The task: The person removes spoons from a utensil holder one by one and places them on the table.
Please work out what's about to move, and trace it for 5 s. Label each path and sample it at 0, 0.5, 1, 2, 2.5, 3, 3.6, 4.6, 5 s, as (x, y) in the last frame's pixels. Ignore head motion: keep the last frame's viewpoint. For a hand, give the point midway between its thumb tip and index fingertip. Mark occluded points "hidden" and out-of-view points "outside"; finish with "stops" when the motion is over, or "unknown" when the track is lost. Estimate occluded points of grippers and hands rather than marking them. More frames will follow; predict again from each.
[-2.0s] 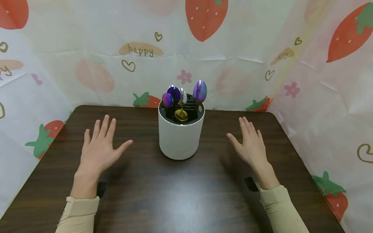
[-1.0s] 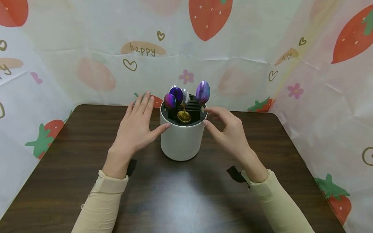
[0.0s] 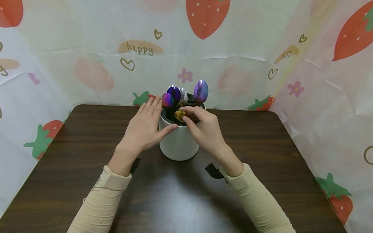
gold spoon: (180, 116) (179, 115) (184, 109) (233, 92) (256, 98) (224, 114) (211, 124) (205, 129) (205, 129)
right hand: (180, 115) (180, 113) (185, 106) (237, 91) (258, 95) (224, 108) (210, 119) (203, 125) (204, 126)

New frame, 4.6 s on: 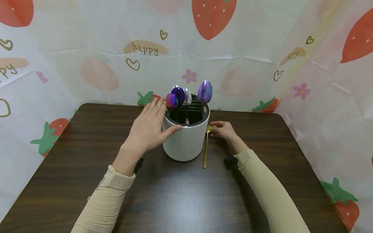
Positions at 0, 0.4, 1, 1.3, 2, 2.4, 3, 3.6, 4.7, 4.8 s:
iridescent purple spoon with ornate handle: (205, 92) (205, 92) (205, 92) (205, 92) (205, 92) (205, 92) (204, 92) (207, 91) (238, 74) (242, 73)
right hand: (206, 126) (207, 127) (210, 121) (211, 111) (210, 95) (205, 93) (204, 93) (206, 92) (236, 76) (239, 76)

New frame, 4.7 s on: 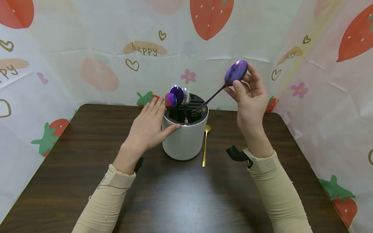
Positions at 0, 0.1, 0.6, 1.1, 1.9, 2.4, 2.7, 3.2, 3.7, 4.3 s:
iridescent purple spoon with ornate handle: (235, 73) (240, 72) (249, 84) (234, 109) (219, 126) (218, 130) stops
right hand: (233, 75) (237, 75) (246, 84) (233, 108) (217, 124) (216, 127) (217, 128) (219, 129) (222, 117) (203, 95)

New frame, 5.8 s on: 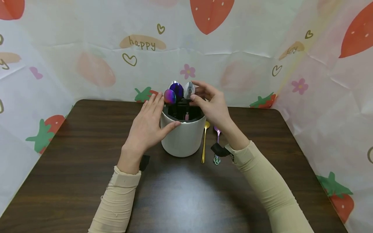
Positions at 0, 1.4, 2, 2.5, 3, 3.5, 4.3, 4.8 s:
spoon with pink handle: (189, 90) (255, 78) (249, 111) (240, 125) (232, 129) (230, 132) stops
right hand: (188, 91) (250, 79) (244, 108) (235, 122) (228, 126) (226, 128) (229, 127) (226, 106)

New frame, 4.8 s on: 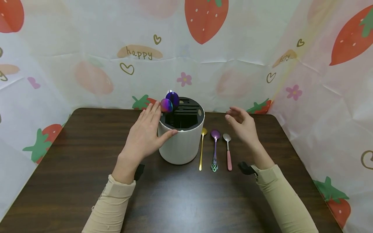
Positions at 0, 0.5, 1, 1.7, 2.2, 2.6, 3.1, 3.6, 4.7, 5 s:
dark blue-violet spoon: (173, 99) (173, 99) (173, 99) (172, 99) (175, 100) (182, 96) (200, 86) (226, 80) (254, 107) (251, 115)
right hand: (222, 112) (197, 101) (178, 99) (174, 100) (177, 100) (184, 96) (202, 89) (227, 81) (252, 104) (247, 111)

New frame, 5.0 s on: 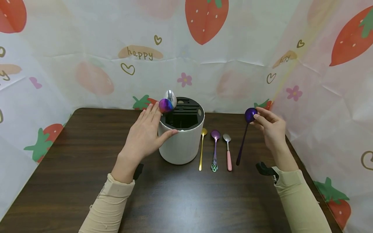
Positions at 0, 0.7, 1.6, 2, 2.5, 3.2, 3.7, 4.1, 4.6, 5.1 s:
dark blue-violet spoon: (251, 115) (242, 128) (236, 134) stops
right hand: (247, 111) (238, 124) (234, 129) (235, 131) (237, 129) (223, 108) (194, 106) (179, 102) (174, 99) (174, 100)

